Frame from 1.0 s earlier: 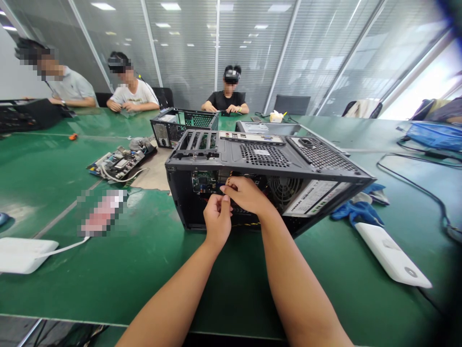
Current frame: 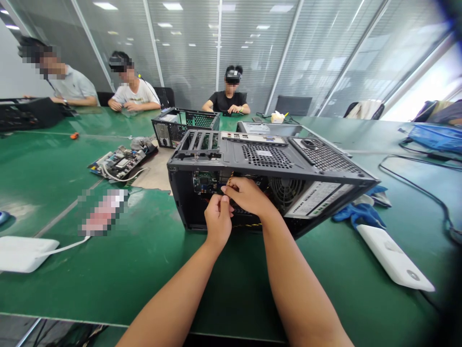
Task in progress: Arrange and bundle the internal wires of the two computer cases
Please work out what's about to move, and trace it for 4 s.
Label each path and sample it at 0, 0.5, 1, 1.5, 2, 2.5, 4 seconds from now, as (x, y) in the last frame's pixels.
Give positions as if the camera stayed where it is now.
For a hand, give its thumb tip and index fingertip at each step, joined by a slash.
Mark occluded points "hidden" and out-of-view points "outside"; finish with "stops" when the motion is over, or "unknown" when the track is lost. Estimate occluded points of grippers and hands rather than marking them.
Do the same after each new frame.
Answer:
left hand: (226, 196)/(229, 205) (228, 196)/(230, 206) (228, 196)/(229, 205) (227, 195)/(231, 206) (232, 200)/(228, 200) stops

